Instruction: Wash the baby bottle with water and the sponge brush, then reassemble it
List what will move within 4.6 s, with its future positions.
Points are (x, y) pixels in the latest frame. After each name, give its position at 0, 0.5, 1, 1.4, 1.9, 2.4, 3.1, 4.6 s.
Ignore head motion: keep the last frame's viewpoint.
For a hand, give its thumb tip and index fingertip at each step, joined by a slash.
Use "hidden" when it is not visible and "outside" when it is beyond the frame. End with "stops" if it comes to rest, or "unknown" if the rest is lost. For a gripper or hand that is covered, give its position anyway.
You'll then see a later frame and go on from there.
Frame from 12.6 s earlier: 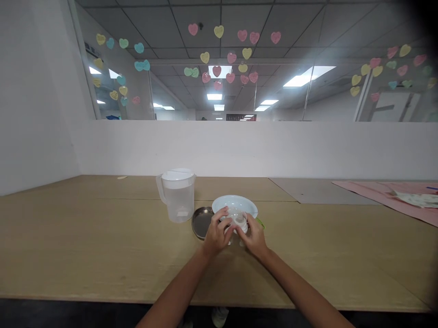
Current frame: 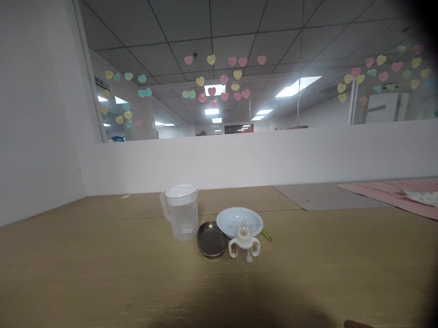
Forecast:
clear dome bottle cap: (244, 229) (243, 229) (240, 229) (240, 227) (254, 214) (247, 225) hidden hidden

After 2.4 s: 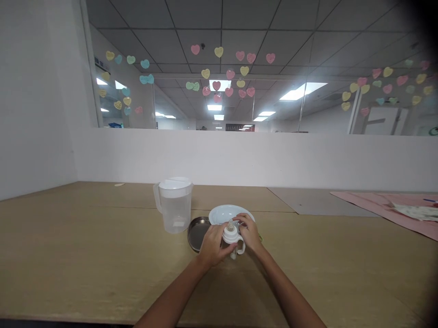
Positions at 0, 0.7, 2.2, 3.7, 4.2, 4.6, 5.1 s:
clear dome bottle cap: (240, 222) hidden hidden (229, 223) stops
white screw ring with nipple: (231, 231) (231, 232) (231, 231) (256, 204) (253, 210) (238, 221) (241, 217)
right hand: (242, 228)/(232, 221) (239, 219)/(234, 225) (227, 232)/(225, 226) (258, 206)/(257, 205) (252, 210)/(257, 209) (235, 225)/(237, 219) (239, 216)/(240, 215)

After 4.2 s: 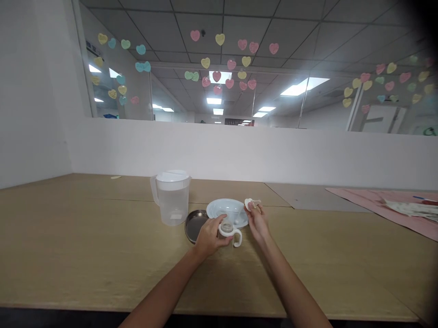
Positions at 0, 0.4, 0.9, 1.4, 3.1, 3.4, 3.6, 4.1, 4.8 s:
white screw ring with nipple: (250, 204) (235, 214) (238, 211) (238, 212) (238, 219) (234, 218) stops
translucent pitcher with white lid: (174, 198) (174, 198) (174, 198) (174, 198) (174, 196) (176, 194) (180, 192) (193, 192) (195, 196)
left hand: (231, 237)/(226, 216) (230, 236)/(227, 217) (230, 237)/(227, 216) (230, 236)/(227, 217) (182, 205)/(158, 201) unknown
right hand: (249, 204)/(254, 203) (233, 218)/(234, 212) (237, 209)/(237, 208) (236, 210)/(241, 213) (240, 218)/(236, 215) (244, 212)/(241, 210) (257, 208)/(257, 205) (263, 215)/(259, 215) (261, 216)/(258, 215)

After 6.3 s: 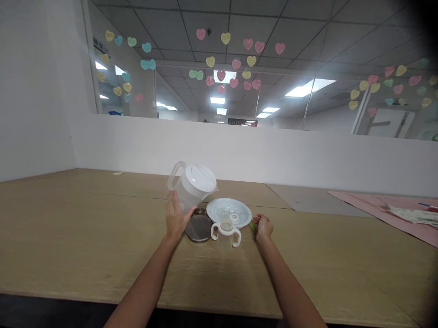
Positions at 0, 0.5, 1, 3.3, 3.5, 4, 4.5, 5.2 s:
clear dome bottle cap: (225, 214) (225, 214) (225, 214) (225, 214) (225, 214) (222, 215) (220, 216) (217, 210)
translucent pitcher with white lid: (192, 189) (201, 196) (200, 195) (172, 193) stops
yellow sponge brush with green handle: (252, 225) (252, 225) (252, 225) (252, 225) (252, 225) (257, 216) (261, 207) (244, 202)
left hand: (195, 207)/(174, 191) (195, 213)/(180, 196) (194, 213)/(178, 196) (186, 203)/(160, 195) (217, 206)/(220, 202) (229, 215)/(228, 222) (228, 216)/(222, 222) (220, 213)/(220, 209)
right hand: (260, 216)/(257, 215) (260, 216)/(258, 215) (261, 216)/(258, 216) (269, 194)/(271, 203) (261, 217)/(260, 219) (253, 219)/(252, 222) (265, 214)/(263, 215) (251, 208)/(252, 214)

